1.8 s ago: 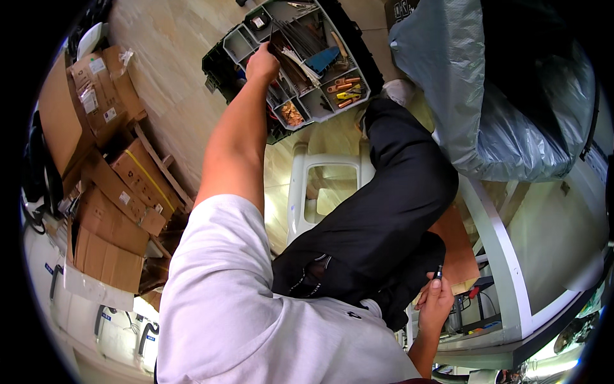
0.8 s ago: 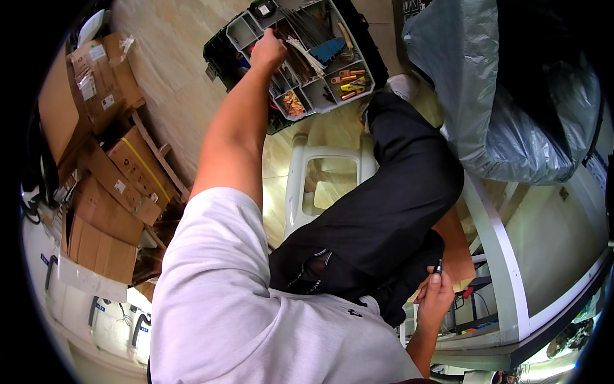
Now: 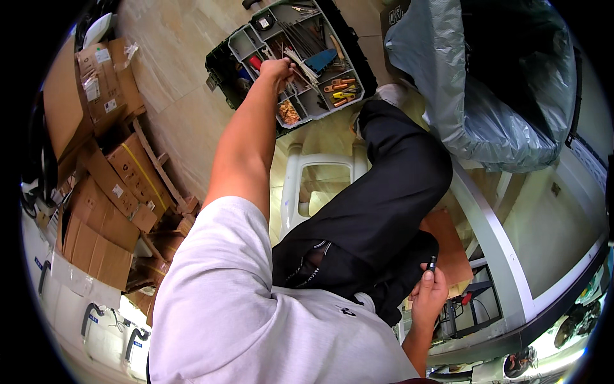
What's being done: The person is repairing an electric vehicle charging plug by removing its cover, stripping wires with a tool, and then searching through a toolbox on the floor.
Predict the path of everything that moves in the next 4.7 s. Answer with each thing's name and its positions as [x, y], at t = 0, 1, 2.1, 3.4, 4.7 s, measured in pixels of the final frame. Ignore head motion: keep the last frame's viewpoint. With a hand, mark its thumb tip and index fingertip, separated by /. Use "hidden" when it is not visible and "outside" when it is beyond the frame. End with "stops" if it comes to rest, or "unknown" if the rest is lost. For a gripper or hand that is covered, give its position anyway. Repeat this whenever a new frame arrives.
gray and black screwdriver handle: [431, 266] [433, 360] [433, 375] [437, 378] [442, 284]
thin metal screwdriver shaft: [291, 67] [420, 356] [454, 372] [456, 374] [272, 75]
left hand: [287, 61]/[292, 61] [433, 339]/[428, 340] [464, 376]/[465, 371] [468, 378]/[467, 372] [279, 81]/[276, 78]
right hand: [430, 270]/[422, 266] [434, 359]/[437, 353] [436, 374]/[439, 368] [444, 376]/[443, 371] [439, 275]/[435, 277]

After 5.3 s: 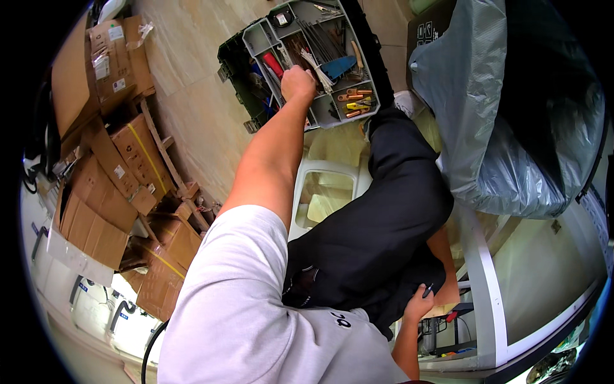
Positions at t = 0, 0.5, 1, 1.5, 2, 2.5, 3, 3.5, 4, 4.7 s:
gray and black screwdriver handle: [427, 291] [429, 286] [430, 283] [430, 280] [432, 278] [432, 277] [433, 275] [432, 275] [432, 275] [427, 282]
bunch of rusty metal shafts: [299, 53] [299, 53] [299, 53] [299, 53] [299, 53] [299, 53] [301, 64] [299, 71] [298, 74] [312, 159]
bundle of white zip ties: [318, 70] [318, 70] [307, 57] [348, 47] [355, 52] stops
left hand: [309, 70]/[300, 73] [295, 69]/[292, 73] [320, 63]/[311, 71] [351, 62]/[340, 63] [321, 104]/[303, 92] [317, 88]/[310, 90] [312, 76]/[309, 78] [309, 81]/[307, 84] [312, 75]/[311, 78] [340, 130]/[343, 130]
right hand: [424, 284]/[421, 290] [427, 279]/[425, 285] [427, 276]/[425, 282] [428, 274]/[426, 279] [429, 272]/[428, 277] [430, 270]/[428, 277] [429, 269]/[428, 275] [430, 268]/[428, 274] [429, 267]/[429, 274] [425, 270]/[420, 278]

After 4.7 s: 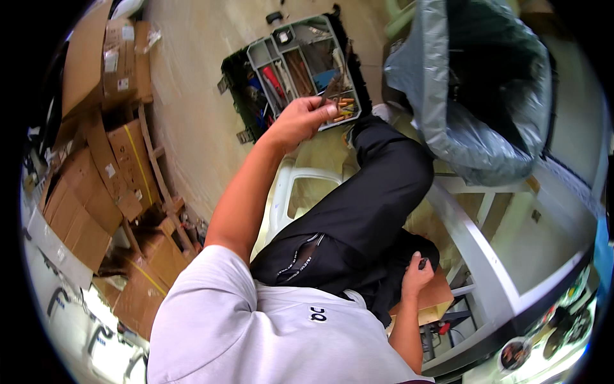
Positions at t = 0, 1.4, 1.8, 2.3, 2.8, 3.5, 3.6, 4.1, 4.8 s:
gray and black screwdriver handle: [422, 264] outside outside outside outside outside outside [414, 376] [445, 301]
thin metal screwdriver shaft: hidden [453, 371] [452, 376] [451, 379] [451, 379] [452, 378] [453, 378] [442, 362] hidden
bunch of rusty metal shafts: [328, 94] outside [473, 380] [474, 376] [474, 377] [473, 380] [473, 381] [455, 375] [190, 151]
left hand: [336, 107]/[337, 112] [461, 375]/[462, 365] [464, 378]/[467, 368] [467, 381]/[468, 373] [467, 381]/[466, 373] [468, 381]/[466, 374] [468, 380]/[469, 372] [453, 373]/[445, 364] [240, 91]/[260, 93]
right hand: [418, 251]/[414, 262] [429, 381]/[430, 378] [434, 380]/[435, 379] [434, 381]/[436, 379] outside/[432, 377] outside/[436, 376] outside/[436, 376] [421, 373]/[424, 358] [439, 282]/[439, 274]

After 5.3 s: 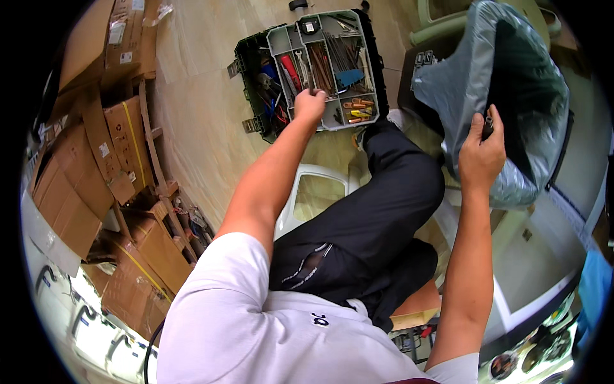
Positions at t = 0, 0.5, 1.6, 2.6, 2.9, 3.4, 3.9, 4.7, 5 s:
bunch of rusty metal shafts: [311, 82] [329, 58] [331, 57] [331, 57] [331, 57] [331, 57] [331, 57] [337, 63] [354, 67]
trash bin with gray liner: [508, 104] [503, 91] [503, 92] [503, 92] [503, 93] [503, 95] [503, 96] [502, 97] [506, 101]
left hand: [324, 92]/[321, 94] [328, 81]/[316, 78] [315, 87]/[307, 86] [328, 89]/[319, 88] [323, 73]/[314, 72] [322, 73]/[313, 79] [322, 88]/[315, 90] [327, 90]/[318, 94] [336, 88]/[333, 92]

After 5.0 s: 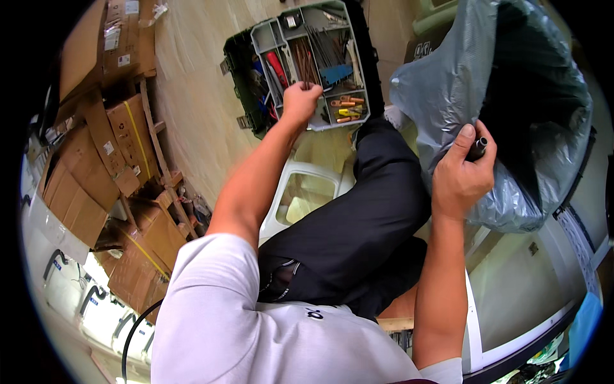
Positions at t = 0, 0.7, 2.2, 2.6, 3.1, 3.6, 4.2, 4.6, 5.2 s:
gray and black screwdriver handle: [477, 150] [397, 378] outside outside outside outside outside outside outside
thin metal screwdriver shaft: hidden [408, 365] outside stops
bunch of rusty metal shafts: [305, 75] outside outside stops
trash bin with gray liner: [513, 110] [513, 173] stops
left hand: [320, 87]/[317, 91] [406, 371]/[405, 361] outside stops
right hand: [469, 126]/[478, 124] [394, 377]/[388, 366] outside outside outside outside outside outside outside

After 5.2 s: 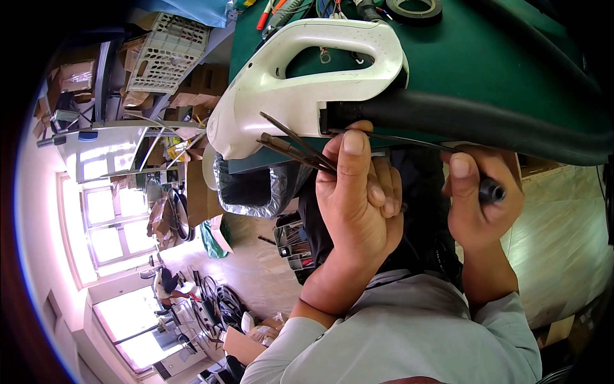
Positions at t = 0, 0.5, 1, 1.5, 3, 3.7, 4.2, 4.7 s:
gray and black screwdriver handle: [490, 191] [464, 183] [477, 199] [483, 200] [357, 196] [381, 149] stops
thin metal screwdriver shaft: [395, 138] [386, 155] [395, 147] [395, 145] hidden hidden hidden hidden
bunch of rusty metal shafts: [302, 153] [302, 161] [305, 153] [301, 151] [265, 286] [308, 256] [312, 251] [313, 246]
left hand: [346, 135]/[369, 124] [349, 146]/[365, 141] [357, 138]/[369, 132] [348, 137]/[366, 124] [264, 280]/[270, 272] [314, 249]/[316, 248] [317, 248]/[318, 249] [315, 244]/[317, 245]
right hand: [451, 157]/[453, 153] [435, 170]/[419, 183] [444, 178]/[436, 159] [445, 173]/[446, 148] [345, 200]/[347, 189] [376, 151]/[376, 146] stops

